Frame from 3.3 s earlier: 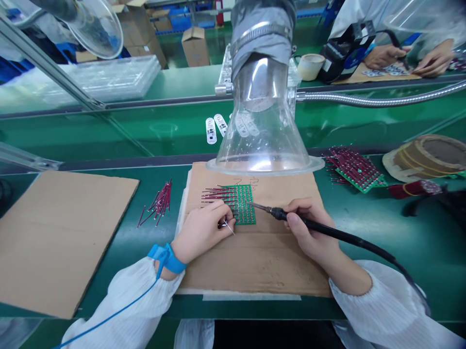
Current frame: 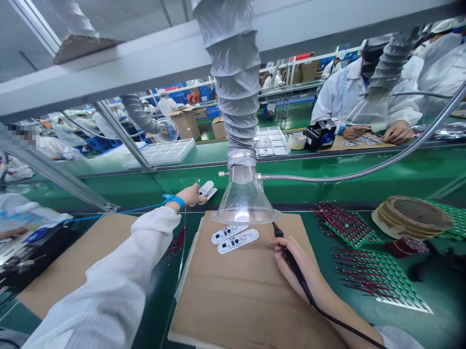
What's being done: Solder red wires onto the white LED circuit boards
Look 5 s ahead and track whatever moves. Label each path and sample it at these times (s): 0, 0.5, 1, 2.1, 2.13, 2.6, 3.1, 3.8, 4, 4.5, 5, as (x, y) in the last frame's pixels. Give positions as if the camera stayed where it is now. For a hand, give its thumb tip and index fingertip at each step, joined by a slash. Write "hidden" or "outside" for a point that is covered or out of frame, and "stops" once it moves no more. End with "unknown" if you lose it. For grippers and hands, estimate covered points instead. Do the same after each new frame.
black soldering iron: (285, 252) (286, 255) (281, 260) (276, 257) (275, 257) (278, 257) (280, 258) (280, 257) (279, 258) (281, 263) (299, 255)
white oval LED board: (206, 188) (213, 216) (227, 238) (229, 252) stops
white oval LED board: (211, 193) (217, 227) (236, 241) (238, 248) (237, 249) (241, 249) (243, 252) stops
white oval LED board: (229, 233) (229, 233) (229, 233) (253, 251) stops
white oval LED board: (238, 241) (238, 241) (252, 263) (264, 248) (265, 248) (266, 255) stops
left hand: (206, 201)/(201, 193) (216, 218)/(209, 219) (233, 245)/(227, 238) (238, 254)/(232, 240) (238, 255)/(232, 241) (240, 247)/(240, 233) (238, 249)/(239, 239) (237, 249)/(239, 239) (234, 243)/(233, 243) (264, 259)/(260, 274) (238, 230)/(239, 231)
right hand: (275, 252)/(270, 245) (276, 252)/(270, 248) (270, 262)/(264, 253) (261, 259)/(262, 239) (262, 258)/(262, 239) (264, 256)/(262, 241) (267, 254)/(264, 241) (267, 255)/(263, 242) (266, 253)/(263, 242) (264, 259)/(265, 262) (287, 246)/(287, 257)

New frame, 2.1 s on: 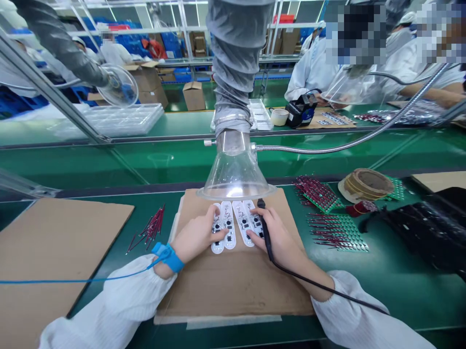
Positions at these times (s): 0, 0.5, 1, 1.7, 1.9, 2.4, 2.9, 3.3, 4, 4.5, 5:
black soldering iron: (264, 227) (266, 227) (268, 227) (268, 227) (268, 228) (270, 232) (287, 223) (296, 213) (292, 224) stops
left hand: (226, 230)/(219, 217) (229, 222)/(227, 208) (227, 224)/(226, 214) (226, 224)/(227, 214) (223, 219)/(221, 219) (255, 231)/(251, 244) (227, 206)/(227, 207) (220, 204)/(219, 201) (219, 210)/(216, 211) (221, 209)/(213, 215) (220, 208)/(222, 197)
right hand: (250, 230)/(251, 213) (254, 228)/(251, 214) (255, 226)/(253, 214) (255, 226)/(252, 215) (255, 225)/(252, 215) (255, 230)/(255, 233) (276, 217)/(275, 226) (287, 212)/(288, 206) (286, 217)/(285, 221) (285, 218)/(285, 222) (283, 219)/(282, 222)

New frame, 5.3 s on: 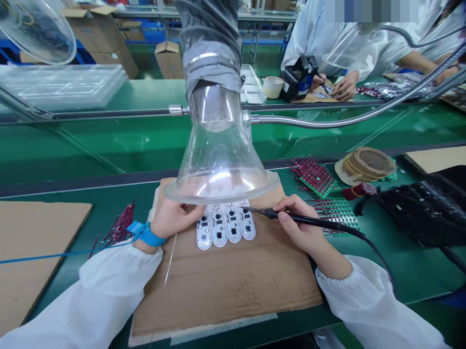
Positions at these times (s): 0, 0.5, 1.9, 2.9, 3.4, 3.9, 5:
black soldering iron: (285, 215) (289, 215) (272, 220) (276, 216) (262, 219) (258, 221) (258, 223)
thin solder wire: (173, 250) (173, 249) (173, 249) (164, 246) stops
left hand: (206, 200)/(209, 194) (199, 197)/(202, 194) (199, 198)/(203, 186) (190, 194)/(190, 191) (191, 197)/(192, 200) stops
right hand: (277, 209)/(276, 212) (286, 210)/(282, 212) (265, 217)/(264, 216) (272, 209)/(269, 214) (254, 216)/(254, 216) (251, 218)/(251, 218) (251, 221)/(250, 219)

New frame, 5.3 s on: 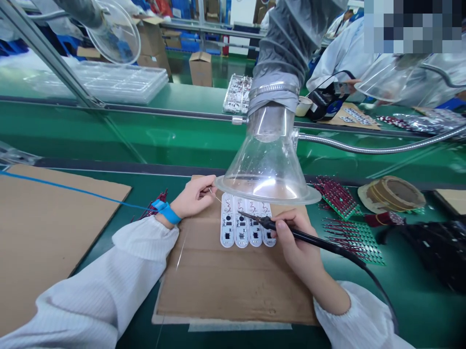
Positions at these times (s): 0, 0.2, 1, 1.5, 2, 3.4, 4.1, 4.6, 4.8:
black soldering iron: (281, 228) (274, 230) (275, 228) (264, 230) (263, 232) (315, 273) (329, 275) (323, 276) (325, 276)
thin solder wire: (183, 238) (183, 241) (184, 242) (184, 243) (182, 243) (200, 254) (188, 248) stops
left hand: (213, 195)/(212, 196) (211, 196)/(212, 197) (209, 198)/(211, 198) (211, 200)/(212, 199) (210, 196)/(210, 196) (241, 219)/(229, 224) (223, 205)/(214, 208) stops
right hand: (277, 220)/(273, 224) (268, 222)/(265, 226) (272, 221)/(267, 223) (255, 227)/(254, 225) (255, 229)/(254, 228) (303, 262)/(296, 267) (324, 271)/(321, 270) (317, 271)/(316, 270) (320, 272)/(317, 269)

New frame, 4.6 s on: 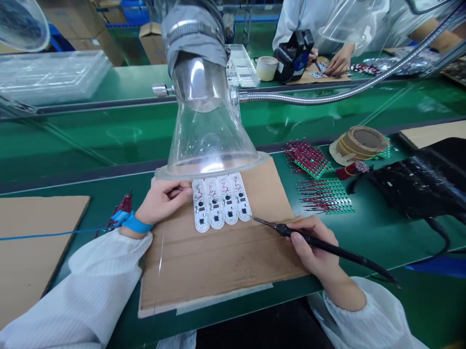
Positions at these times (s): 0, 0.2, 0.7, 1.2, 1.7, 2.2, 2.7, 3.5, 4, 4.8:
black soldering iron: (296, 234) (297, 233) (297, 233) (292, 234) (290, 234) (285, 232) (281, 235) (282, 233) (278, 233) (277, 235)
right hand: (290, 231)/(290, 230) (292, 231)/(291, 229) (290, 231)/(289, 228) (285, 233)/(285, 229) (284, 234)/(283, 229) (282, 228)/(279, 228) (276, 229)/(275, 229) (276, 230)/(274, 229) (272, 231)/(270, 229) (270, 231)/(269, 229)

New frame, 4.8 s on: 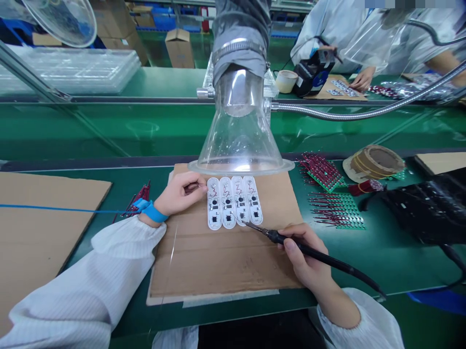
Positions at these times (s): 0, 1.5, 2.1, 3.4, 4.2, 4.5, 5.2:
black soldering iron: (288, 242) (275, 241) (274, 240) (264, 239) (263, 240) (259, 241) (259, 240)
left hand: (209, 189)/(201, 194) (206, 191)/(200, 195) (206, 191)/(200, 196) (203, 191)/(191, 194) stops
right hand: (281, 238)/(279, 235) (268, 238)/(267, 235) (268, 237)/(266, 234) (257, 235)/(256, 233) (258, 238)/(255, 235) (252, 239)/(250, 236) (253, 241)/(251, 235)

